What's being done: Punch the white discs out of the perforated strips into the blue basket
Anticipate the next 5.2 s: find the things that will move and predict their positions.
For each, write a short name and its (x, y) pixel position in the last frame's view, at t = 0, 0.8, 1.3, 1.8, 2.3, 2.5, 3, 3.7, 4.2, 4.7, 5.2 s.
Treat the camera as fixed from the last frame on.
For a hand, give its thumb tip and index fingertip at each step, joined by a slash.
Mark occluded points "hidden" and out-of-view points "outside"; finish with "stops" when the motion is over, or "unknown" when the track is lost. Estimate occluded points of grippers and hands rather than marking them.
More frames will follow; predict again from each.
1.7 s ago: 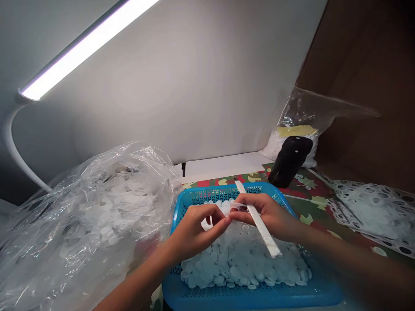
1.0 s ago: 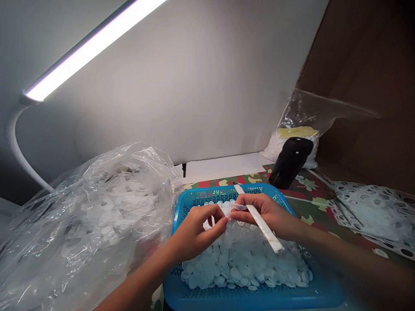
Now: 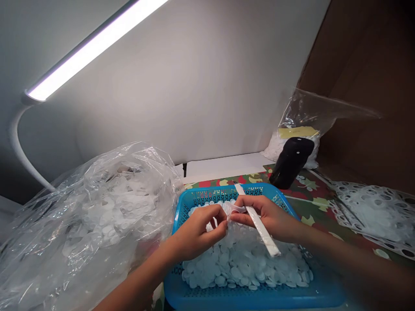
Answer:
craft knife with white wrapped handle: (255, 219) (253, 220) (254, 217) (255, 217) (257, 234) (255, 231) (257, 218) (259, 220) (262, 218) (263, 218) (259, 230)
white perforated strip with discs: (236, 216) (234, 217) (231, 217) (228, 218) (221, 228) (222, 226) (230, 215) (225, 215) (226, 217) (233, 220) (237, 233)
left hand: (227, 223)/(226, 231) (224, 223)/(224, 232) (220, 213)/(223, 221) (212, 203)/(213, 209) (195, 187)/(194, 192) (203, 192)/(201, 199) (226, 212)/(223, 203) (225, 216)/(215, 218) (214, 198)/(212, 207) (216, 199)/(213, 196) (229, 219)/(224, 233)
right hand: (234, 217)/(239, 220) (233, 219)/(237, 222) (235, 213)/(238, 217) (237, 214)/(243, 217) (236, 232)/(238, 233) (234, 228)/(235, 230) (235, 210)/(238, 216) (233, 220)/(235, 222) (234, 209)/(234, 218) (233, 208)/(242, 220) (231, 226)/(234, 236)

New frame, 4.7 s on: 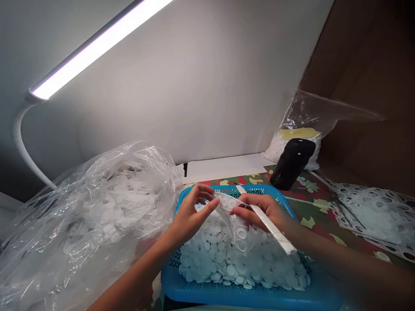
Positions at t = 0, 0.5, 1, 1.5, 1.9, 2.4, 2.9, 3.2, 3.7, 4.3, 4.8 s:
craft knife with white wrapped handle: (264, 219) (259, 230) (260, 234) (265, 230) (270, 218) (277, 216) (269, 213) (263, 216) (263, 216) (262, 219) (259, 224)
white perforated strip with discs: (233, 219) (237, 233) (237, 232) (238, 234) (240, 230) (238, 231) (233, 223) (230, 218) (230, 217) (231, 220) (231, 223)
left hand: (217, 199)/(214, 195) (230, 219)/(225, 232) (230, 224)/(222, 232) (226, 218)/(223, 233) (213, 201)/(211, 213) (193, 185)/(191, 194) (219, 205)/(207, 218) (221, 208)/(211, 215) (218, 212)/(213, 211) (220, 214)/(216, 214) (226, 226)/(224, 228)
right hand: (234, 208)/(243, 221) (232, 226)/(235, 236) (234, 225)/(235, 237) (239, 226)/(226, 234) (243, 218)/(229, 224) (246, 213)/(233, 217) (237, 209)/(230, 211) (234, 212)/(230, 212) (235, 211)/(234, 214) (234, 214)/(234, 219) (233, 220)/(233, 227)

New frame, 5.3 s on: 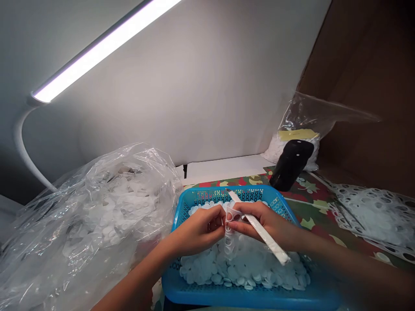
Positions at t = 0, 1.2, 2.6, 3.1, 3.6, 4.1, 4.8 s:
craft knife with white wrapped handle: (258, 226) (255, 233) (256, 228) (258, 224) (255, 223) (264, 216) (258, 221)
white perforated strip with discs: (231, 227) (232, 229) (230, 229) (232, 224) (233, 223) (234, 221) (229, 218)
left hand: (224, 228)/(223, 230) (222, 230)/(222, 232) (226, 229)/(228, 235) (224, 213)/(225, 223) (224, 210)/(230, 201) (228, 222)/(220, 222) (217, 202)/(216, 211)
right hand: (232, 225)/(234, 230) (233, 236)/(231, 238) (233, 226)/(233, 230) (233, 219)/(230, 225) (235, 215)/(231, 221) (240, 209)/(240, 217) (235, 217)/(232, 220)

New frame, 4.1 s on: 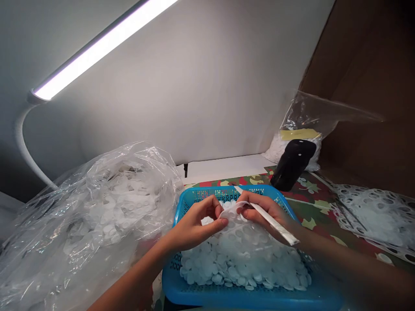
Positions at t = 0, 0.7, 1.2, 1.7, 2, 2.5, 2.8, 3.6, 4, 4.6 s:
craft knife with white wrapped handle: (266, 216) (260, 220) (260, 227) (260, 214) (262, 214) (262, 215) (261, 211) (257, 214) (256, 215) (253, 221)
white perforated strip with discs: (235, 220) (230, 218) (224, 219) (239, 216) (239, 214) (238, 213) (237, 212) (239, 214) (238, 214) (236, 218)
left hand: (229, 221)/(221, 222) (218, 201)/(217, 210) (215, 196)/(213, 202) (226, 211)/(225, 215) (224, 207)/(220, 214) (227, 214)/(226, 219) (226, 212)/(229, 212) (230, 221)/(230, 226) (231, 221)/(230, 227) (232, 226)/(233, 228)
right hand: (241, 209)/(242, 217) (237, 216)/(233, 220) (234, 222)/(226, 222) (236, 208)/(235, 211) (237, 204)/(229, 205) (236, 207)/(232, 209) (235, 205)/(234, 206) (236, 211)/(238, 214) (235, 212)/(237, 215) (233, 219)/(234, 223)

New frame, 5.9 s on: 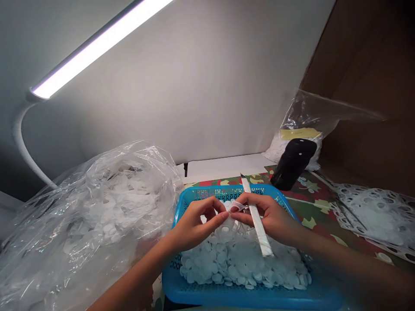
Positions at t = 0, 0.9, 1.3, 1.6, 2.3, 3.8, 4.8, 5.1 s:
left hand: (228, 215)/(226, 219) (228, 215)/(226, 220) (231, 218)/(228, 223) (233, 223)/(229, 227) (231, 222)/(228, 227) (227, 214)/(224, 216) (230, 220)/(226, 228) (228, 223)/(220, 233)
right hand: (235, 215)/(236, 216) (233, 224)/(235, 224) (234, 223)/(235, 223) (234, 225)/(236, 223) (233, 221)/(236, 223) (234, 213)/(238, 214) (236, 218)/(239, 215) (235, 217)/(240, 214)

